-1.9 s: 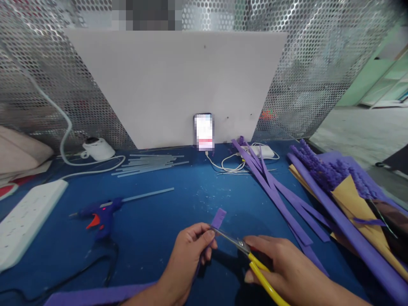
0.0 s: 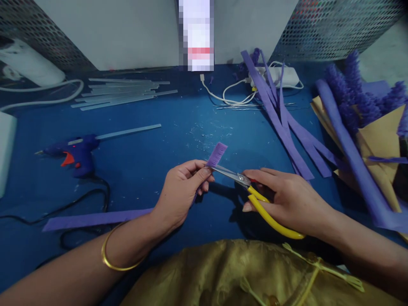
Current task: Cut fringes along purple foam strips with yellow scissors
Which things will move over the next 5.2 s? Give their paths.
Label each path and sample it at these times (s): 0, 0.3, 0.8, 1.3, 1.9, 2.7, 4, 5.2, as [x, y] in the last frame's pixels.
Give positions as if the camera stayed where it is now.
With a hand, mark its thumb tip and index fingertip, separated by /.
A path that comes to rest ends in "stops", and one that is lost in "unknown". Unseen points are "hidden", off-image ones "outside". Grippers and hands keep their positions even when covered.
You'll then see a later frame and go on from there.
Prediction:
right hand: [240, 204]/[240, 179] [239, 205]/[240, 183] [241, 204]/[241, 187] [242, 204]/[242, 191] [243, 202]/[244, 192] [240, 205]/[241, 183] [242, 203]/[243, 189] [240, 203]/[241, 182]

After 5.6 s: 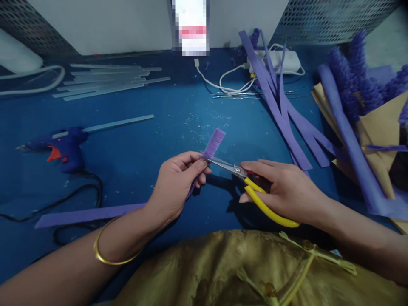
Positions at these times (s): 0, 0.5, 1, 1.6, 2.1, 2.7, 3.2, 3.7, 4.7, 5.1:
right hand: [236, 195]/[238, 175] [238, 195]/[239, 177] [239, 195]/[240, 179] [238, 192]/[240, 178] [237, 194]/[238, 174] [237, 196]/[238, 175] [238, 194]/[241, 180] [238, 193]/[241, 178] [239, 195]/[243, 186] [238, 193]/[239, 176]

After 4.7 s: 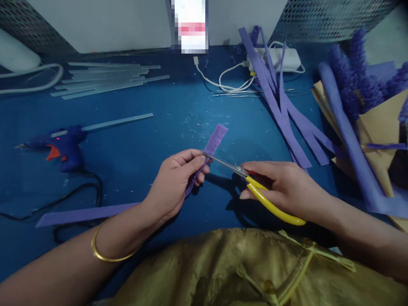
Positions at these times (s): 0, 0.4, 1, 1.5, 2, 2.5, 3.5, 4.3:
right hand: [238, 193]/[242, 184] [237, 191]/[239, 174] [236, 194]/[237, 171] [237, 194]/[239, 177] [236, 194]/[238, 174] [237, 193]/[239, 180] [236, 191]/[238, 170] [236, 191]/[238, 172]

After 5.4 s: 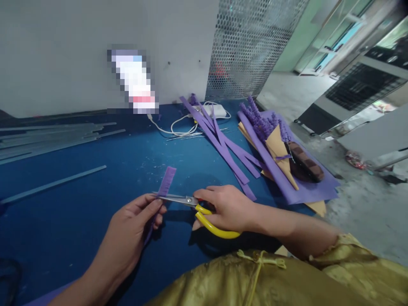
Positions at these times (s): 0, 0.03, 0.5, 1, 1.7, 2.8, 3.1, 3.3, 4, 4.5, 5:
right hand: [192, 229]/[194, 202] [192, 228]/[193, 201] [193, 232]/[196, 208] [192, 229]/[194, 203] [192, 225]/[195, 209] [195, 228]/[196, 207] [195, 227]/[196, 209] [194, 228]/[197, 210] [195, 227]/[197, 210] [193, 225]/[198, 211] [194, 227]/[195, 203]

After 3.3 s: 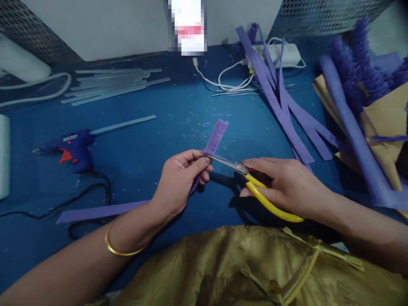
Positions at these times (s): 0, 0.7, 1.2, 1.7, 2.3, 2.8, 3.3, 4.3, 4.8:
right hand: [239, 191]/[241, 175] [240, 191]/[241, 175] [240, 189]/[243, 177] [238, 191]/[239, 168] [239, 191]/[241, 176] [239, 191]/[243, 179] [239, 191]/[243, 184] [238, 192]/[240, 174] [239, 192]/[244, 181]

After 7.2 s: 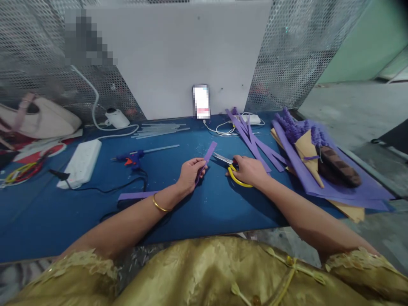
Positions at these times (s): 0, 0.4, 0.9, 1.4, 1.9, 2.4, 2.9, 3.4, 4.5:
yellow-handled scissors: [231, 167] [235, 161] [233, 171] [228, 180] [227, 181] [226, 181] [226, 181] [226, 181] [236, 170]
long purple foam strip with fringed end: [207, 157] [202, 154] [195, 155] [195, 158] [198, 161] [200, 161] [200, 162] [200, 163] [195, 161]
left hand: [207, 159]/[206, 161] [203, 158]/[202, 159] [198, 160]/[194, 160] [198, 163]/[196, 164] [200, 166]/[199, 166] [202, 167]/[200, 167] [202, 167]/[200, 168] [203, 167]/[200, 168] [198, 163]/[196, 165]
right hand: [231, 169]/[235, 162] [230, 165]/[232, 160] [224, 180]/[223, 173] [222, 191]/[220, 181] [218, 191]/[219, 180] [217, 191]/[219, 180] [217, 191]/[220, 180] [218, 190]/[220, 180] [227, 178]/[227, 168]

